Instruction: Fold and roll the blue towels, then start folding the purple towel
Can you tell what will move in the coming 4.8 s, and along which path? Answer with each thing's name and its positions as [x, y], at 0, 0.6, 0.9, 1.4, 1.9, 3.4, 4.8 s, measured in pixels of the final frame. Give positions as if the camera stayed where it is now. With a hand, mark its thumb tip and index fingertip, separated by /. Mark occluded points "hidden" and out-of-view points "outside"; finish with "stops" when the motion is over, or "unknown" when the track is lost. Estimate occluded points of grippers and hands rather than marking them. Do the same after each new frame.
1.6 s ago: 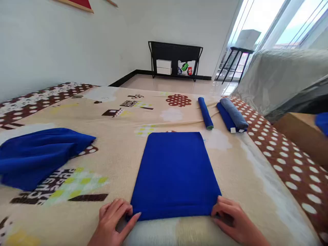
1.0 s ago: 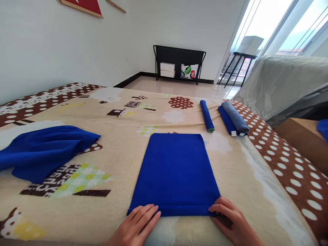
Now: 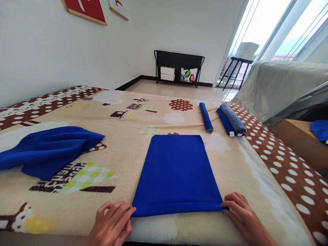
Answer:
left hand: [127, 215]/[137, 211] [131, 210]/[131, 213] [140, 208]/[150, 197] [166, 212]/[173, 205] [159, 204]/[164, 197] [147, 199]/[152, 183] [144, 201]/[152, 192]
right hand: [226, 210]/[222, 209] [222, 204]/[225, 205] [216, 204]/[210, 199] [190, 208]/[188, 207] [197, 204]/[192, 198] [209, 196]/[206, 182] [213, 199]/[206, 190]

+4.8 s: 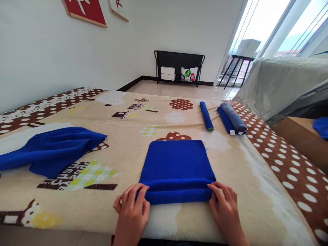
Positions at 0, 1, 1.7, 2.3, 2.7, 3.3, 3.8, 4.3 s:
left hand: [145, 198]/[153, 189] [158, 190]/[160, 174] [143, 204]/[155, 193] [145, 201]/[157, 193] [157, 192]/[160, 178] [163, 189]/[165, 176] [175, 189]/[179, 175] [170, 186]/[176, 172]
right hand: [212, 196]/[206, 187] [198, 187]/[197, 173] [217, 198]/[208, 188] [212, 194]/[204, 190] [203, 189]/[202, 175] [198, 185]/[197, 174] [185, 184]/[182, 174] [189, 182]/[184, 171]

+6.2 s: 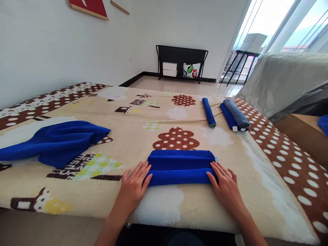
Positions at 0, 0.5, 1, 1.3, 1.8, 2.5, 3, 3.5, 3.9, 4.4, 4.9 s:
blue towel: [180, 168] [181, 167] [180, 166] [180, 167] [181, 166] [182, 165] [181, 164] [181, 169] [179, 171] [180, 169] [180, 178]
left hand: [151, 176]/[154, 166] [169, 171]/[168, 160] [173, 165]/[173, 155] [156, 164]/[157, 153] [181, 162]/[183, 152] [154, 178]/[159, 164] [147, 179]/[157, 171] [176, 182]/[181, 168] [158, 186]/[163, 169] [150, 181]/[160, 170] [170, 186]/[178, 172]
right hand: [208, 173]/[209, 164] [196, 167]/[198, 159] [186, 165]/[186, 156] [204, 162]/[204, 153] [187, 163]/[182, 152] [216, 173]/[210, 160] [214, 177]/[207, 172] [190, 182]/[182, 166] [209, 184]/[209, 167] [214, 179]/[206, 168] [197, 186]/[186, 169]

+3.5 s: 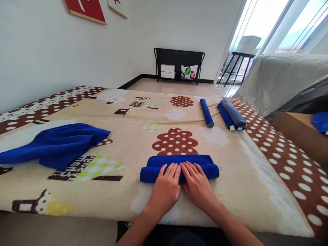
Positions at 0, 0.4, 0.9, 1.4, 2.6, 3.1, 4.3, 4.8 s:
blue towel: [180, 168] [178, 168] [179, 168] [180, 176] [188, 161] [194, 181] [208, 115] [200, 92]
left hand: [176, 181]/[180, 167] [158, 185]/[163, 168] [150, 180]/[160, 169] [169, 185]/[177, 170] [157, 178]/[160, 167] [185, 196]/[184, 184] [180, 191]/[183, 177] unknown
right hand: [189, 180]/[181, 165] [208, 181]/[208, 165] [212, 177]/[205, 166] [196, 184]/[185, 168] [214, 150]/[211, 139] [191, 182]/[186, 156] [212, 91]/[216, 84] [204, 90]/[204, 86]

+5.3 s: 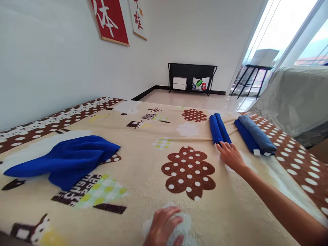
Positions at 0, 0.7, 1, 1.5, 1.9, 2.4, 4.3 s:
blue towel: [77, 157] [72, 158] [84, 159] [91, 166] outside outside [211, 181]
left hand: [167, 223]/[171, 211] [75, 160]/[66, 165] [80, 159]/[68, 171] [55, 161]/[62, 159] outside outside [123, 134]/[124, 133]
right hand: [223, 152]/[218, 146] [266, 206]/[256, 189] unknown

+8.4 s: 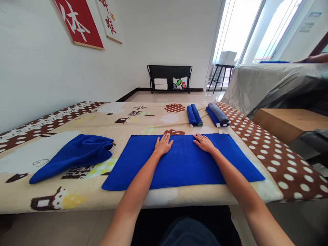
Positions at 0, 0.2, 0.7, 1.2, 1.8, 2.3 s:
left hand: [172, 141]/[171, 135] [156, 141]/[154, 136] [137, 141]/[135, 137] [180, 143]/[180, 137] [140, 142]/[138, 138] [181, 145]/[180, 139]
right hand: [194, 141]/[193, 136] [208, 141]/[207, 136] [224, 140]/[226, 137] [183, 142]/[181, 137] [226, 142]/[227, 138] [184, 143]/[183, 137]

